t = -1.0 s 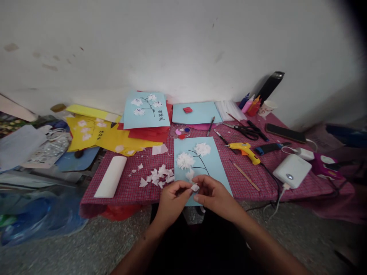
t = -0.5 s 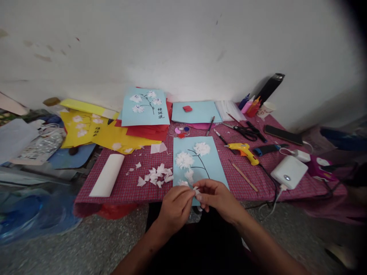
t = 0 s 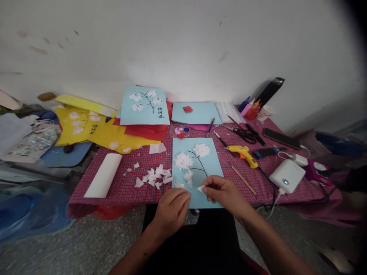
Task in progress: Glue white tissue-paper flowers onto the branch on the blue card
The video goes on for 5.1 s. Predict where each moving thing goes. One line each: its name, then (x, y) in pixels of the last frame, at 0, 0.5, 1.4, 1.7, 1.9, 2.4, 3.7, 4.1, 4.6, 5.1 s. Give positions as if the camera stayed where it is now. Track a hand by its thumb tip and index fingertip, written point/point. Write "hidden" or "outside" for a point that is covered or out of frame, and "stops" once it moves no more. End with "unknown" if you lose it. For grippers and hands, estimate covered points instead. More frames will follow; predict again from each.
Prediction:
white tissue-paper petal: (201, 189) (194, 175) (192, 175) (192, 175) (194, 175) (195, 176) (194, 175) hidden hidden hidden
white tissue-paper piece: (180, 186) (175, 182) (176, 182) (176, 182) (176, 182) (173, 184) hidden hidden hidden hidden
left hand: (186, 201)/(192, 195) (183, 195)/(188, 191) (183, 195)/(188, 191) (183, 196)/(188, 191) (183, 196)/(188, 192) (179, 197)/(184, 192) (167, 177)/(169, 170) (197, 179)/(200, 174) (197, 177)/(199, 174) (195, 173)/(196, 176)
right hand: (202, 188)/(202, 188) (200, 174)/(195, 177) (195, 174)/(192, 177) (199, 173)/(193, 174) (205, 172)/(199, 172) (200, 180)/(199, 174) (212, 178)/(209, 178) (251, 160)/(251, 157) (247, 157)/(249, 156) unknown

